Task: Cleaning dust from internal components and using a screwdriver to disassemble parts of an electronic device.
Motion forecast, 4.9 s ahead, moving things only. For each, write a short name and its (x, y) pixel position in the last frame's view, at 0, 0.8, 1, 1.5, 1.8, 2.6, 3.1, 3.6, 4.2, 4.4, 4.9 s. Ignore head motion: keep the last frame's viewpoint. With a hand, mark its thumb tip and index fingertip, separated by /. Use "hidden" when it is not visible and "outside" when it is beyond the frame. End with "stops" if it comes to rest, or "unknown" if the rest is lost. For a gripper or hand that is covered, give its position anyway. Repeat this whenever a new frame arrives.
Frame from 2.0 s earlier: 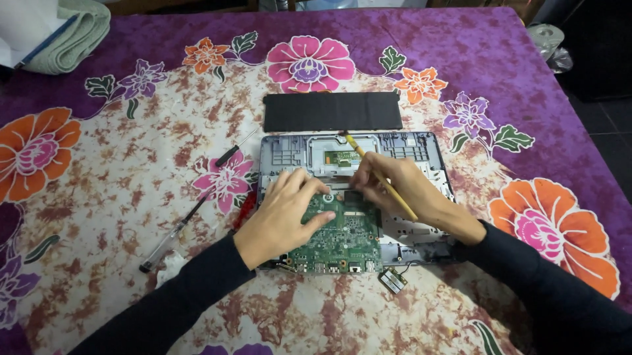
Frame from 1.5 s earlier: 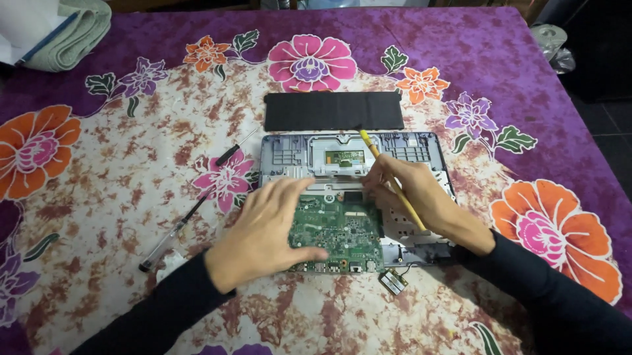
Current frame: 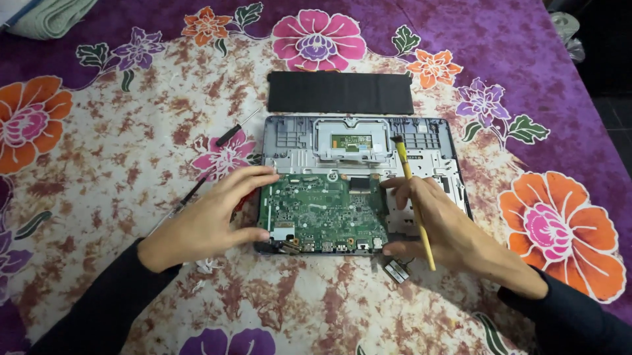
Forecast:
yellow-handled brush: (416, 205) (415, 206) (415, 207) (408, 203) (407, 204) (384, 220) (387, 221) (387, 225) (410, 215) (412, 218) (403, 256)
left hand: (273, 237)/(280, 177) (281, 257)/(284, 175) (279, 254)/(286, 178) (282, 242)/(284, 185) (282, 243)/(282, 184) (272, 222)/(255, 168) (272, 219)/(255, 176) (267, 195)/(259, 172) (272, 195)/(256, 165) (308, 217)/(304, 167) (329, 264)/(327, 238)
right hand: (384, 254)/(403, 211) (387, 252)/(405, 216) (387, 254)/(403, 218) (383, 256)/(400, 214) (382, 253)/(391, 207) (365, 248)/(377, 227) (367, 248)/(378, 230) (365, 247)/(375, 229) (379, 239)/(388, 215) (386, 251)/(393, 226) (395, 275)/(399, 267)

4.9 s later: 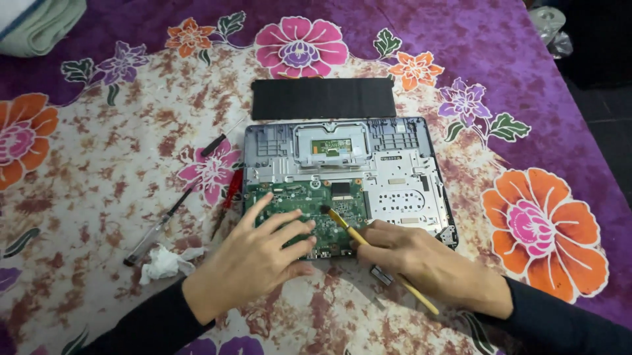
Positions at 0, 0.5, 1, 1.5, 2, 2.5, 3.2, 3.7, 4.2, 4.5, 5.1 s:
yellow-handled brush: (380, 260) (382, 239) (236, 181) (217, 202) stops
red-handled screwdriver: (229, 198) (229, 198) (225, 197) (180, 238) (325, 205) (402, 182) (413, 183) (414, 183) (398, 183) (395, 183) (390, 188)
left hand: (312, 271)/(309, 245) (296, 254)/(307, 233) (227, 215)/(216, 190) (188, 241)/(173, 239) (319, 222)/(315, 215) (315, 174)/(315, 154) (266, 161)/(262, 138) (279, 169)/(276, 144) (367, 184)/(376, 185) (364, 186)/(373, 186) (366, 190)/(368, 190)
right hand: (374, 279)/(378, 271) (355, 245)/(355, 247) (244, 178)/(225, 159) (228, 182)/(213, 176) (345, 218)/(347, 204) (411, 172)/(401, 169) (430, 170)/(423, 168) (433, 171)/(425, 168) (419, 166)/(409, 172) (414, 169)/(406, 170) (408, 177)/(400, 175)

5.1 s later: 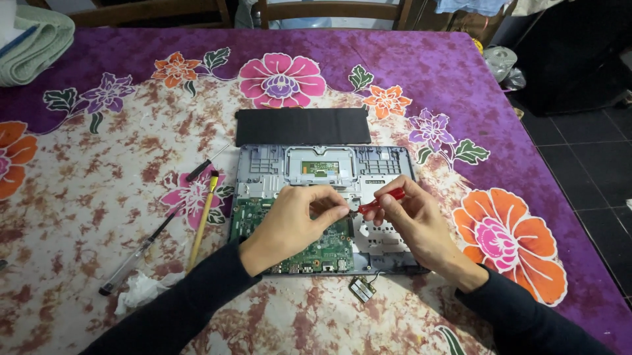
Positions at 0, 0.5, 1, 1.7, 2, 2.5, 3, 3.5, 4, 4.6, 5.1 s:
red-handled screwdriver: (367, 207) (369, 203) (375, 219) (374, 208) (375, 206) (386, 181) (371, 178) (363, 176) (359, 180) (352, 179) (353, 185)
left hand: (346, 210)/(348, 210) (342, 201)/(346, 204) (325, 180)/(333, 186) (327, 177)/(337, 182) (328, 177)/(337, 180) (344, 222)/(347, 207) (372, 280)/(356, 224) (370, 282)/(360, 223) stops
right hand: (384, 197)/(377, 195) (380, 197)/(375, 192) (384, 243)/(389, 226) (383, 227)/(390, 212) (386, 219)/(391, 208) (399, 184)/(404, 176) (376, 176)/(372, 172) (362, 178)/(360, 172) (358, 182)/(359, 175) (348, 168)/(349, 168) (356, 188)/(354, 186)

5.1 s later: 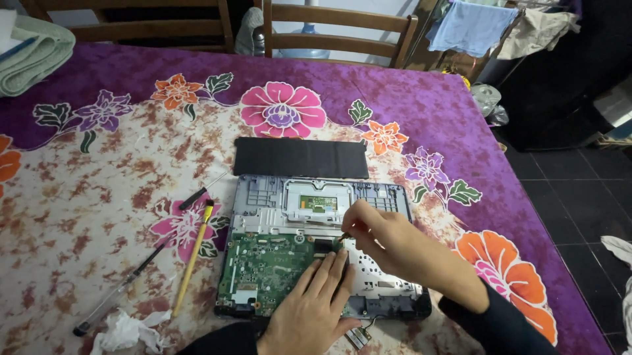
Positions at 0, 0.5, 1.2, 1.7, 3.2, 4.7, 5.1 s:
red-handled screwdriver: (352, 230) (351, 227) (355, 216) (354, 219) (352, 227) (355, 218) (358, 220)
left hand: (364, 326)/(356, 264) (364, 304)/(355, 262) (356, 224)/(351, 227) (354, 236)/(350, 230) (353, 237)/(359, 223) (351, 226)/(376, 179) (366, 247)/(378, 173)
right hand: (355, 234)/(353, 231) (329, 231)/(357, 232) (337, 220)/(359, 219) (348, 228)/(349, 225) (355, 229)/(356, 225) (364, 228)/(352, 213) (346, 221)/(360, 218)

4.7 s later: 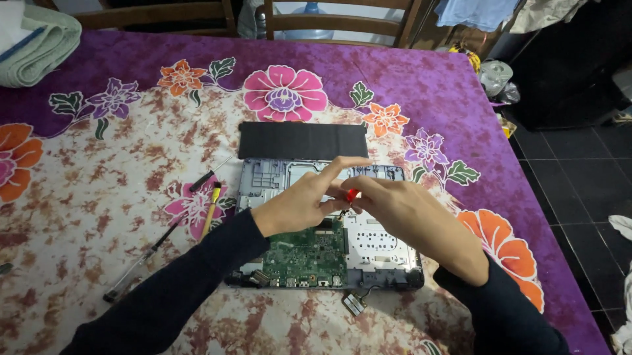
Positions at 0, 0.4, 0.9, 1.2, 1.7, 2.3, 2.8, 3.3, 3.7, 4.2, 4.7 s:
left hand: (348, 204)/(370, 160) (361, 224)/(372, 155) (350, 209)/(371, 153) (357, 213)/(361, 152) (357, 216)/(372, 158) (357, 219)/(366, 154) (361, 212)/(358, 161) (355, 208)/(358, 157) (355, 209)/(356, 155) (359, 213)/(364, 157) (361, 216)/(364, 160)
right hand: (359, 206)/(348, 192) (343, 200)/(356, 197) (359, 207)/(348, 194) (344, 202)/(353, 195) (360, 209)/(356, 200) (351, 204)/(358, 201) (352, 203)/(359, 196) (344, 208)/(353, 194) (345, 212)/(349, 204) (357, 209)/(363, 205) (350, 209)/(367, 202)

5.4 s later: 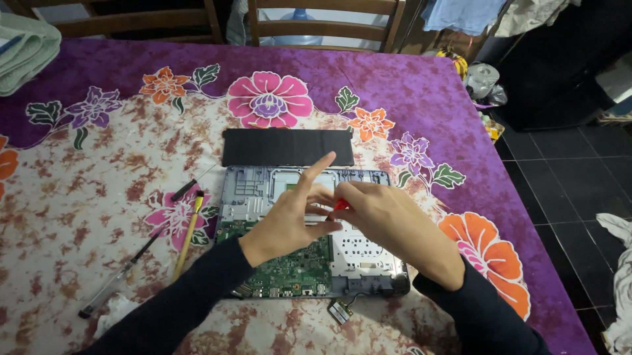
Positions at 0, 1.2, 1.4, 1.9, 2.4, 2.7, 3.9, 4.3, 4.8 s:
left hand: (341, 227)/(332, 153) (338, 221)/(344, 175) (335, 220)/(344, 174) (338, 217)/(350, 168) (335, 221)/(348, 193) (340, 220)/(348, 181) (342, 222)/(355, 166) stops

